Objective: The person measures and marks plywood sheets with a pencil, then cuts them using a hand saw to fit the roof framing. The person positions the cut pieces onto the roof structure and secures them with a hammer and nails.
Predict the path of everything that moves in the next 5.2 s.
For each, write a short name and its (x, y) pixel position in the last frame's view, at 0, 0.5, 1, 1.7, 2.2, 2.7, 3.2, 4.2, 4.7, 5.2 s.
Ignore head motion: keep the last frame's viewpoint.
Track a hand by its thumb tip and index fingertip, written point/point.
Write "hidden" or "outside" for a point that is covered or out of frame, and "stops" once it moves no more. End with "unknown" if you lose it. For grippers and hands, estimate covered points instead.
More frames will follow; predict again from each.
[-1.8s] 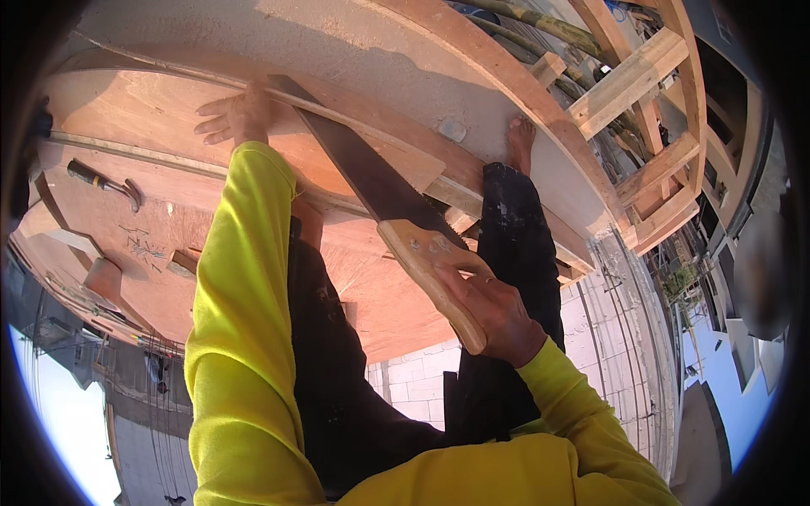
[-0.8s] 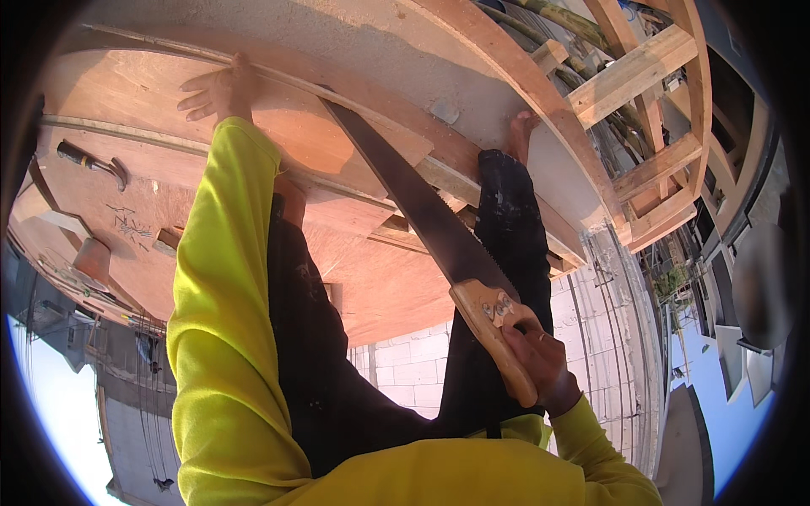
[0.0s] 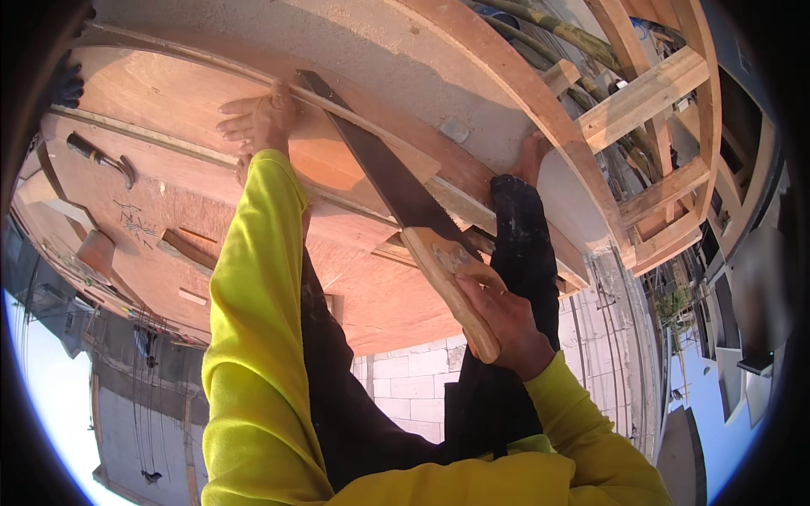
hand saw with wooden handle: (408, 205) (382, 167) (402, 202) (438, 231) (430, 212) (411, 194) (422, 207) (488, 264) (435, 185) (550, 272)
thin plywood strip: (247, 73) (247, 73) (247, 73) (247, 73) (247, 73) (247, 73) (247, 73) (247, 73) (275, 57) (345, 74)
right hand: (463, 307)/(458, 263) (481, 326)/(481, 283) (476, 314)/(472, 277) (505, 335)/(504, 306) (498, 324)/(500, 290) (493, 312)/(492, 274) (492, 318)/(491, 285) (541, 346)/(543, 319) (495, 293)/(491, 249) (599, 412)/(614, 388)

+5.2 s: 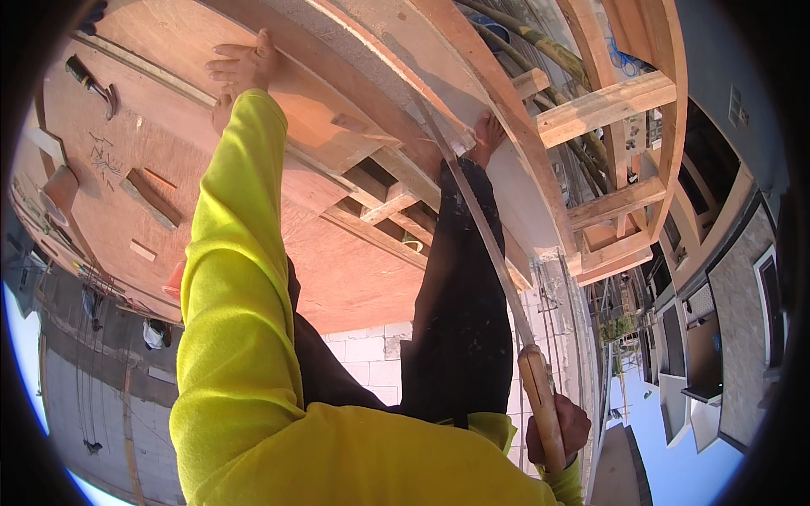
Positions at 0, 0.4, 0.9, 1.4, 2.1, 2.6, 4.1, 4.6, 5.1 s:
hand saw with wooden handle: (496, 259) (474, 182) (197, 220) (197, 227) stops
long plywood plank: (234, 57) (234, 57) (234, 57) (229, 6) (136, 56) (52, 316) hidden hidden (161, 94)
left hand: (272, 21)/(217, 43) (339, 127)/(337, 130) (443, 325)/(429, 285) (404, 372)/(391, 329) (394, 274)/(331, 238) (275, 463)/(228, 478) (180, 459)/(147, 429) (151, 424)/(163, 408) (148, 200)/(167, 182)
right hand: (532, 398)/(550, 375) (573, 439)/(579, 457) (212, 306)/(178, 317) (341, 84)/(353, 44) (314, 143)/(322, 117) (112, 421)/(101, 384) unknown

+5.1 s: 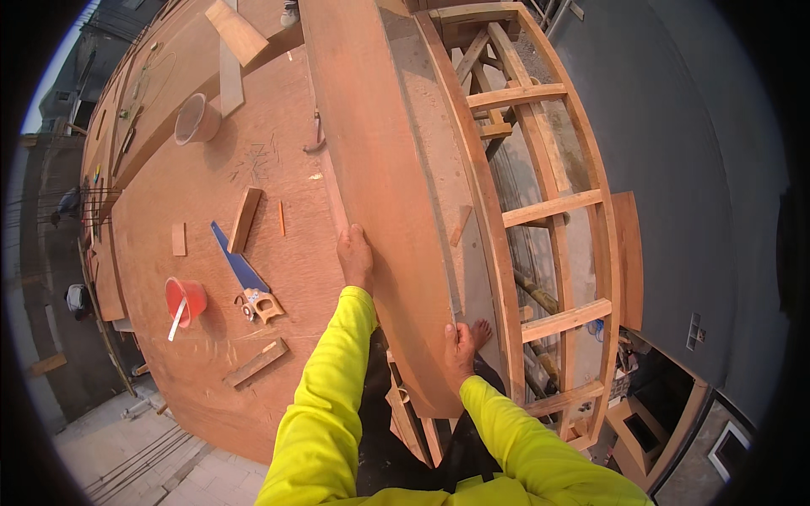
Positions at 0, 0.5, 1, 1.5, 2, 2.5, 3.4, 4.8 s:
long plywood plank: (383, 190) (408, 198) (398, 185) (391, 191) (405, 220) (408, 241) (361, 65) (361, 65)
left hand: (355, 222)/(363, 227) (393, 317)/(390, 320) (407, 309)/(406, 318) (414, 322)/(401, 323) (413, 328)/(421, 334) (417, 324)/(424, 326) (407, 334)/(409, 340) (280, 252)/(286, 255)
right hand: (447, 325)/(449, 327) (450, 258)/(449, 272) (427, 203)/(431, 216) (413, 218)/(422, 206) (430, 255)/(436, 244) (431, 257)/(432, 242) (466, 349)/(473, 338) (519, 333)/(542, 345)

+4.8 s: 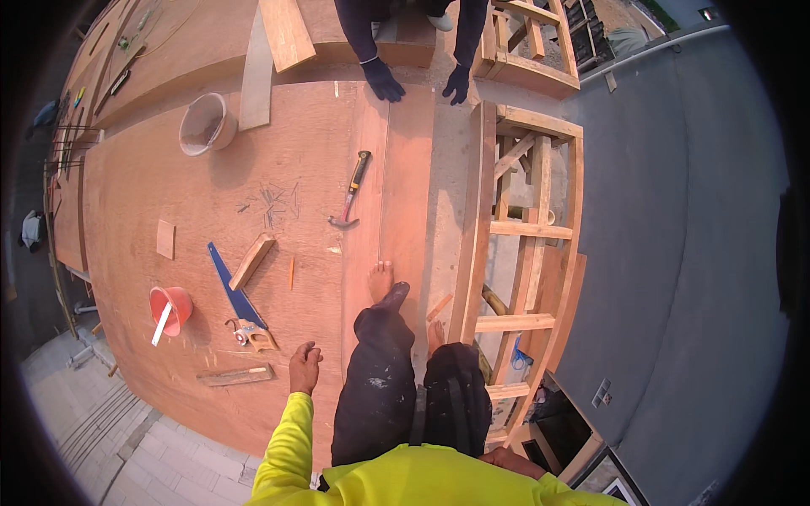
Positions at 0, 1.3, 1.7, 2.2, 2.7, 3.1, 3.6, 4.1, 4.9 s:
claw hammer with black and yellow grip: (353, 190) (353, 190) (353, 190) (351, 192) (393, 150) (437, 96) (417, 85) (447, 114) (443, 143)
small bunch of nails: hidden hidden (297, 207) (290, 191) (334, 138) (411, 96) (411, 101) (410, 106) (389, 94)
left hand: (316, 351)/(314, 344) (330, 207)/(313, 198) (307, 203)/(298, 203) (293, 190)/(289, 189) (336, 139)/(336, 138) (413, 100)/(412, 96) (417, 111)/(415, 107) (411, 109)/(411, 103) (389, 94)/(387, 92)
right hand: (477, 468)/(483, 470) (448, 138)/(446, 144) (450, 129)/(455, 129) (355, 193)/(350, 192) (399, 158)/(399, 157) (436, 105)/(440, 92) (429, 98)/(420, 82) (444, 121)/(449, 114) (436, 160)/(445, 141)

